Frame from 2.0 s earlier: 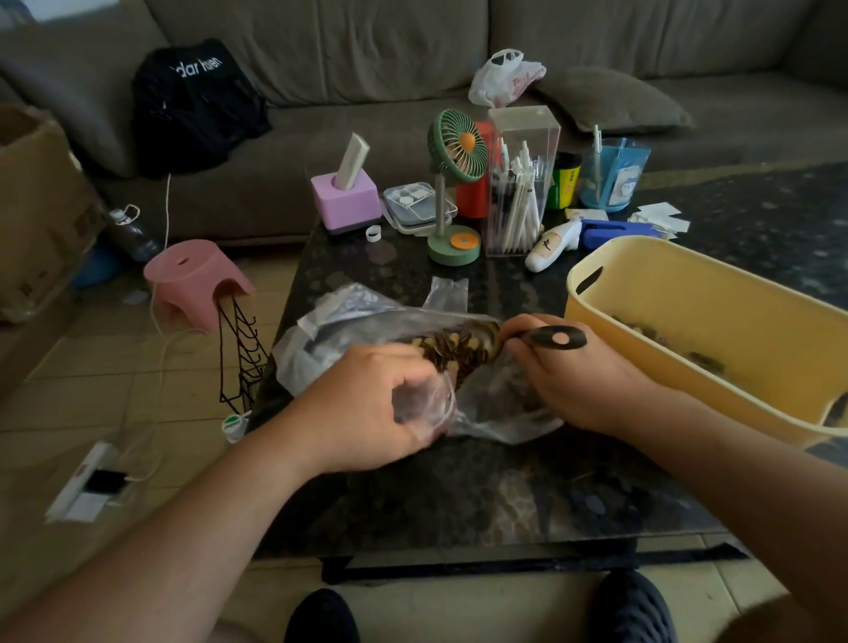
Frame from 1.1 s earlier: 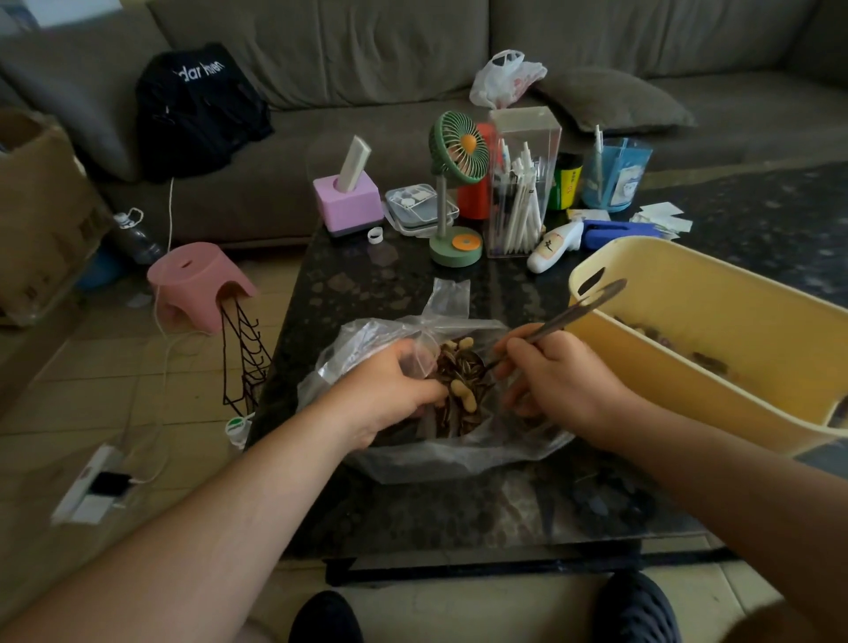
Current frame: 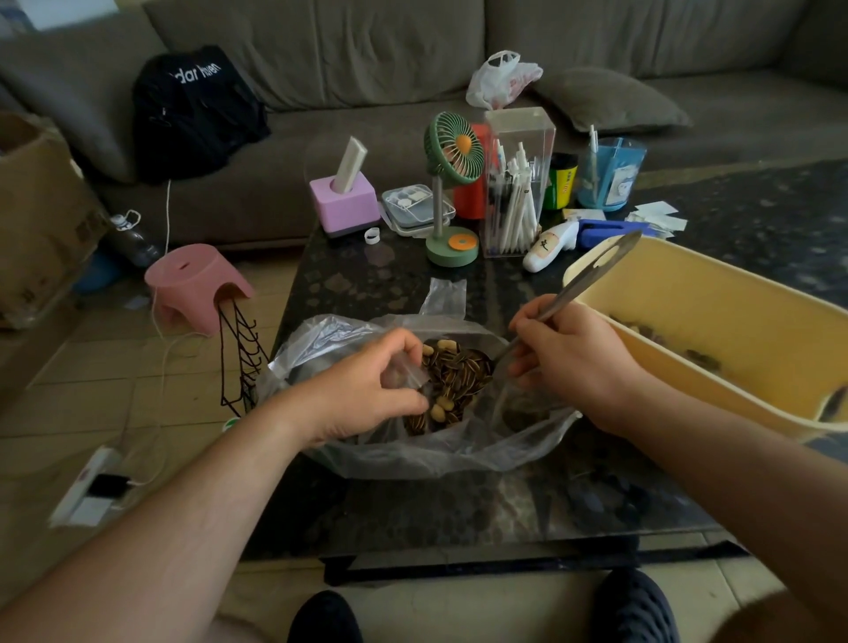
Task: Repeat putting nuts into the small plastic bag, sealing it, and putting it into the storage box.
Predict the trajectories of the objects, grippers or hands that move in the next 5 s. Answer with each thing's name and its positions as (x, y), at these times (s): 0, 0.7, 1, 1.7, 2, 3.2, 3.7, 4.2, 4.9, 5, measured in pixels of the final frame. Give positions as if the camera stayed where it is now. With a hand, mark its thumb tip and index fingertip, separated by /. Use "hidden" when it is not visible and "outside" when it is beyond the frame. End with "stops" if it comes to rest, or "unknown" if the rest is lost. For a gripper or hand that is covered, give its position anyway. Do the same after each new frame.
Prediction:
metal ladle: (543, 316) (549, 299) (556, 280) (524, 291) (512, 298) (511, 315) (500, 323) (497, 339) (487, 343) (497, 338)
small clear zip bag: (404, 375) (408, 372) (422, 367) (431, 369) (427, 366) (396, 374) (395, 388) (396, 387) (402, 382) (402, 379)
left hand: (427, 401)/(426, 366) (429, 390)/(423, 321) (450, 399)/(431, 315) (459, 392)/(433, 308) (454, 389)/(427, 307) (414, 397)/(408, 324) (419, 400)/(420, 385) (421, 397)/(419, 385) (420, 389)/(423, 376) (421, 383)/(421, 370)
right hand: (521, 319)/(510, 332) (529, 302)/(516, 316) (526, 286)/(516, 301) (499, 301)/(492, 312) (492, 304)/(487, 315) (495, 325)/(499, 332) (476, 337)/(480, 357) (475, 351)/(485, 371) (465, 359)/(470, 371) (474, 350)/(476, 367)

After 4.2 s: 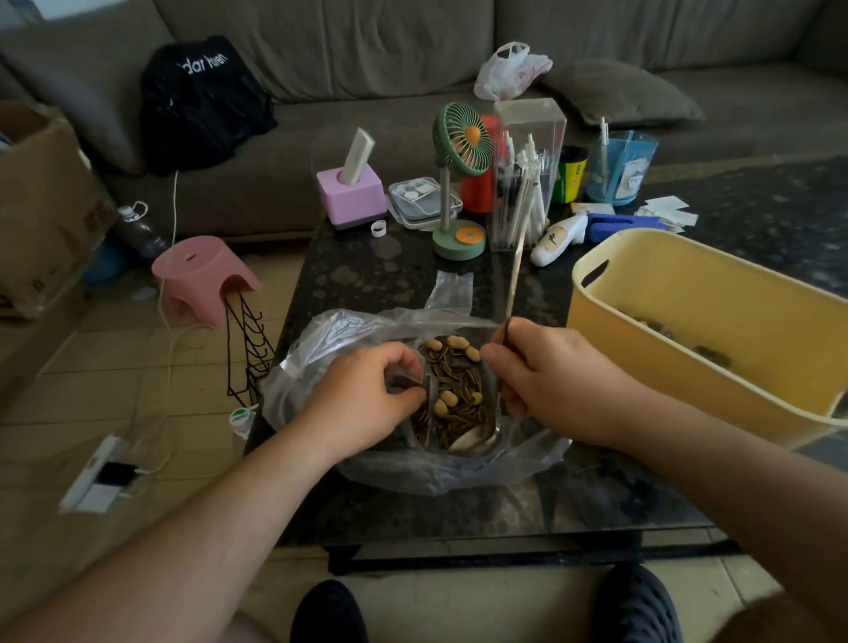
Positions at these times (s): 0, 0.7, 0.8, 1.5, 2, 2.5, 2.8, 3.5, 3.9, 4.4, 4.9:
metal ladle: (505, 331) (494, 335) (505, 330) (539, 334) (559, 292) (553, 294) (546, 289) (498, 300) (497, 314) (504, 331) (467, 339)
small clear zip bag: (403, 379) (408, 374) (409, 371) (397, 365) (409, 391) (406, 385) (406, 384) (419, 363) (414, 360) (406, 357) (398, 334)
left hand: (427, 389)/(425, 377) (426, 382)/(430, 368) (427, 375)/(428, 363) (431, 360)/(423, 356) (433, 439)/(439, 358) (422, 428)/(422, 337) (425, 416)/(421, 357) (453, 391)/(419, 345) (446, 386)/(418, 354) (443, 381)/(414, 346) (429, 351)/(400, 301)
right hand: (482, 344)/(492, 364) (472, 351)/(477, 363) (482, 342)/(484, 359) (523, 335)/(509, 355) (537, 286)/(525, 300) (525, 290)/(514, 309) (520, 286)/(509, 303) (473, 306)/(466, 309) (471, 315)/(459, 304) (473, 321)/(460, 305) (488, 342)/(470, 323)

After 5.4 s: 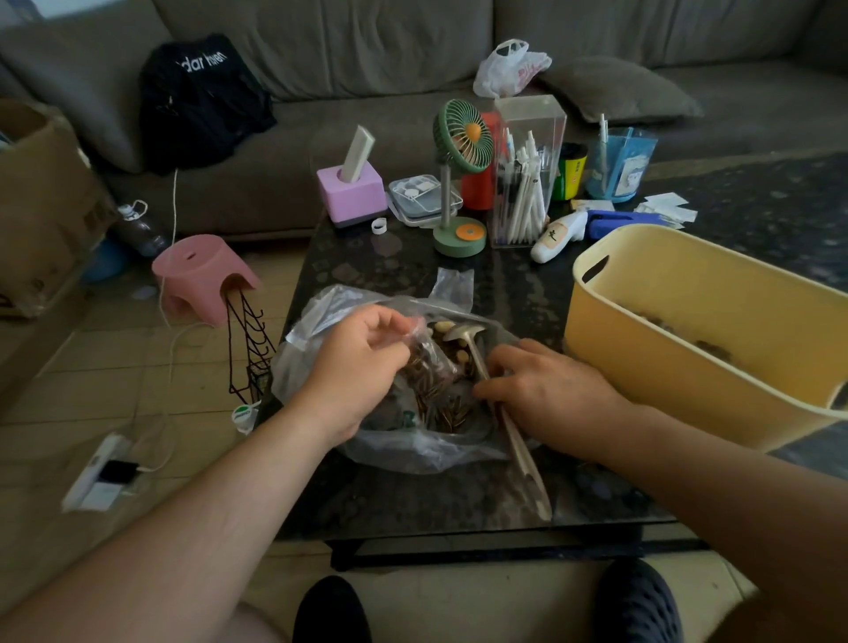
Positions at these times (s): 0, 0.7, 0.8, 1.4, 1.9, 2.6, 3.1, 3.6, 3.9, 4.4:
small clear zip bag: (429, 355) (451, 347) (462, 340) (465, 337) (437, 285) (433, 322) (431, 324) (430, 330) (434, 332) (435, 335)
left hand: (406, 353)/(413, 332) (429, 335)/(421, 314) (449, 347)/(436, 320) (456, 370)/(457, 346) (435, 304)/(435, 276) (414, 291)/(420, 290) (404, 293)/(416, 292) (404, 296)/(421, 298) (408, 298)/(423, 302) (418, 303)/(434, 300)
right hand: (499, 399)/(464, 387) (452, 380)/(444, 346) (457, 375)/(450, 334) (457, 341)/(454, 330) (437, 279)/(434, 271) (453, 285)/(454, 291) (457, 292)/(454, 300) (456, 296)/(452, 308) (449, 298)/(444, 306) (439, 298)/(440, 305)

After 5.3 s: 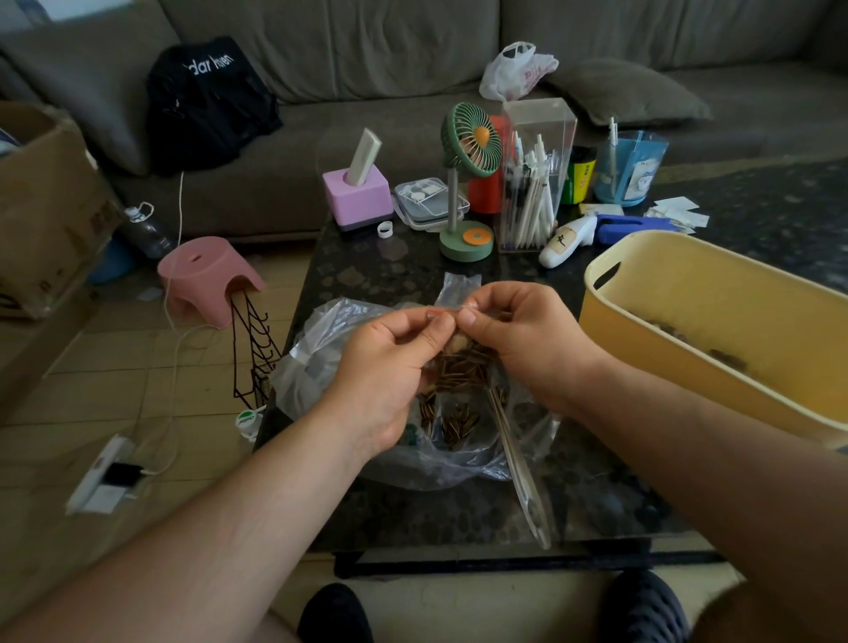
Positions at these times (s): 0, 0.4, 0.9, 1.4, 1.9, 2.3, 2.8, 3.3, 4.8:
small clear zip bag: (457, 354) (453, 355) (448, 359) (459, 378) (459, 358) (454, 356) (457, 360) (457, 352) (464, 348)
left hand: (446, 324)/(457, 319) (431, 318)/(441, 317) (430, 317)/(439, 316) (447, 348)/(459, 347) (446, 321)/(454, 319) (442, 327)/(455, 324) (447, 330)/(458, 328) (445, 322)/(450, 320) (455, 321)/(458, 313)
right hand: (456, 316)/(460, 322) (459, 317)/(464, 324) (455, 329)/(463, 332) (450, 346)/(456, 353) (470, 324)/(468, 337) (461, 324)/(457, 331) (460, 328)/(457, 332) (467, 330)/(471, 330) (472, 329)/(461, 334)

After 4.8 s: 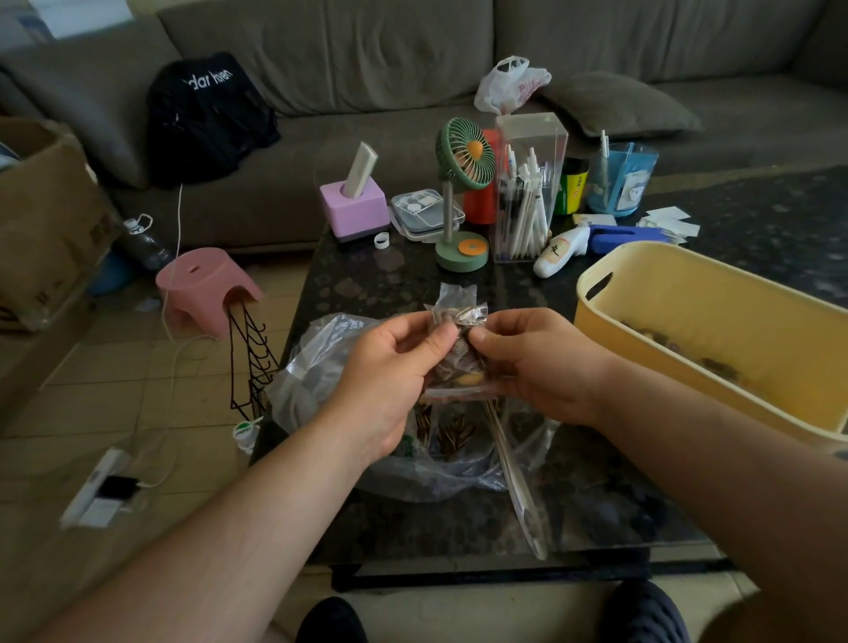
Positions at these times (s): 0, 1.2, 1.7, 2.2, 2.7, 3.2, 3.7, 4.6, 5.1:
small clear zip bag: (458, 358) (500, 300) (745, 193) (781, 312) (736, 397) (737, 386) (734, 381) (768, 401) hidden
yellow plastic storage box: (716, 345) (716, 345) (716, 345) (704, 366) (720, 387) (707, 385) (696, 383) (709, 390) (733, 376)
left hand: (450, 332)/(453, 323) (505, 325)/(490, 290) (579, 256)/(588, 258) (613, 262)/(615, 275) (603, 295)/(606, 323) (600, 299)/(609, 309) (604, 298)/(610, 307) (621, 299)/(628, 316) (325, 263)/(318, 249)
right hand: (467, 340)/(456, 345) (519, 254)/(486, 286) (777, 134)/(718, 187) (746, 277)/(740, 296) (712, 372)/(700, 362) (729, 375)/(687, 347) (726, 385)/(698, 356) (749, 319)/(718, 317) (504, 387)/(473, 358)

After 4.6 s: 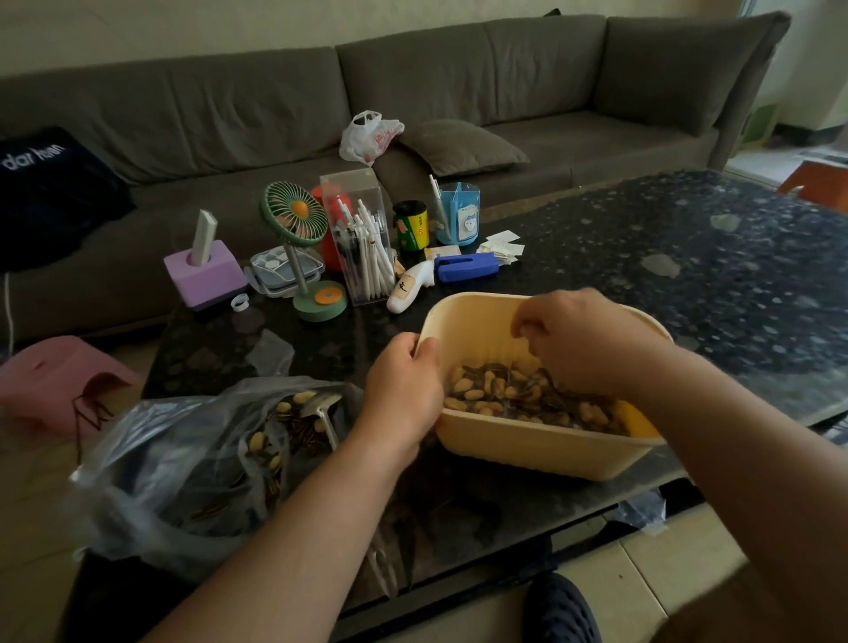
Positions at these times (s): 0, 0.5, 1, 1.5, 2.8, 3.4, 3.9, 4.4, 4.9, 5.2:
metal ladle: (334, 444) (334, 444) (334, 444) (334, 444) (284, 417) (307, 396) (301, 393) (287, 406) (301, 398) (289, 397)
small clear zip bag: (270, 354) (270, 354) (146, 336) (211, 402) hidden hidden hidden hidden hidden hidden
large clear plastic bag of nuts and seeds: (219, 471) (219, 471) (219, 471) (219, 471) (220, 416) (269, 406) (251, 453) (261, 464) (255, 461) (258, 452)
yellow plastic storage box: (543, 387) (562, 370) stops
left hand: (426, 330)/(440, 343) (149, 345)/(145, 329) (162, 342)/(160, 338) (217, 397)/(207, 365) (157, 484)/(216, 332) (265, 444)/(267, 408) (265, 551)/(286, 536) (238, 432)/(234, 443) (243, 395)/(255, 396) (220, 395)/(246, 400)
right hand: (522, 329)/(506, 331) (309, 442)/(278, 419) (256, 415)/(242, 412) (254, 345)/(238, 375) (317, 433)/(322, 404) (342, 420)/(340, 411) (316, 416)/(310, 397) (319, 426)/(315, 413) (327, 426)/(326, 415) (321, 424)/(320, 420)

